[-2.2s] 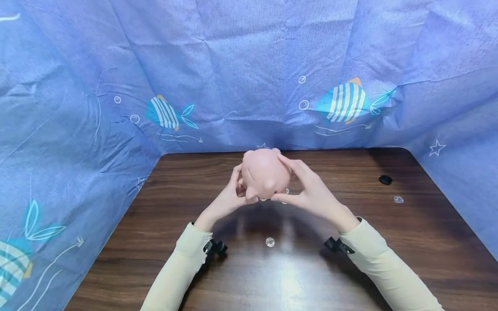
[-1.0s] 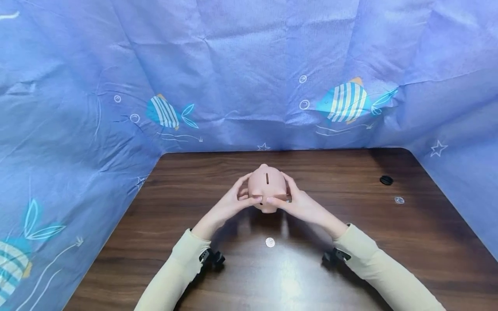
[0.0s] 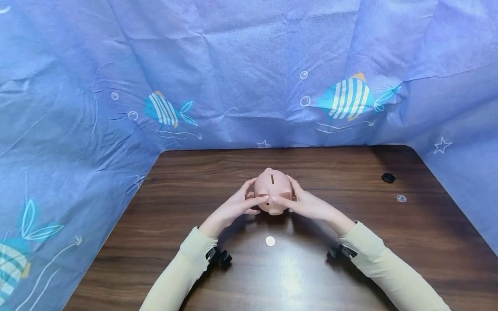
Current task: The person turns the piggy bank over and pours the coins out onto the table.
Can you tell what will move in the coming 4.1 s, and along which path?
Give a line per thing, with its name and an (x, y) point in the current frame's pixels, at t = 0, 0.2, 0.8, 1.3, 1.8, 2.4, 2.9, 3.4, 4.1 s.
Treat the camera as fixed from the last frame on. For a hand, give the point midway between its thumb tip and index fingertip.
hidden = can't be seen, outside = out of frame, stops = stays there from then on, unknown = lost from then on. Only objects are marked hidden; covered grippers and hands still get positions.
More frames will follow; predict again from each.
pink piggy bank: (272, 190) (272, 176) (272, 171) (270, 170) (271, 153) (277, 142) (275, 153) (272, 152) (272, 128)
left hand: (263, 186) (259, 184) (260, 177) (260, 169) (261, 150) (261, 145) (264, 151) (260, 147) (255, 134)
right hand: (283, 184) (285, 181) (284, 176) (280, 167) (282, 149) (291, 144) (287, 149) (284, 146) (285, 137)

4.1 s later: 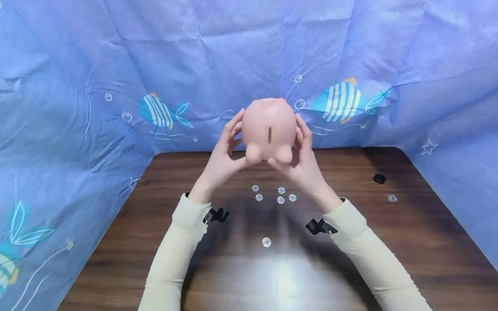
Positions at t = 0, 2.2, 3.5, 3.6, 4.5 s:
pink piggy bank: (269, 130) (275, 152) (275, 151) (274, 149) (264, 167)
left hand: (252, 135) (256, 160) (256, 159) (260, 158) (253, 161)
right hand: (282, 138) (288, 158) (290, 156) (287, 153) (274, 161)

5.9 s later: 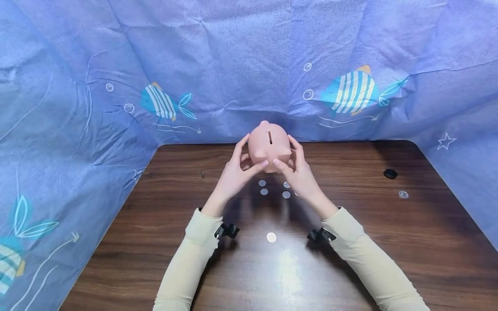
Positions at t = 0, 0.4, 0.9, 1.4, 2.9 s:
pink piggy bank: (269, 146) (269, 148) (299, 137) (345, 130) (354, 160)
left hand: (257, 148) (257, 148) (288, 135) (335, 127) (347, 155)
right hand: (282, 148) (281, 149) (312, 137) (362, 131) (366, 161)

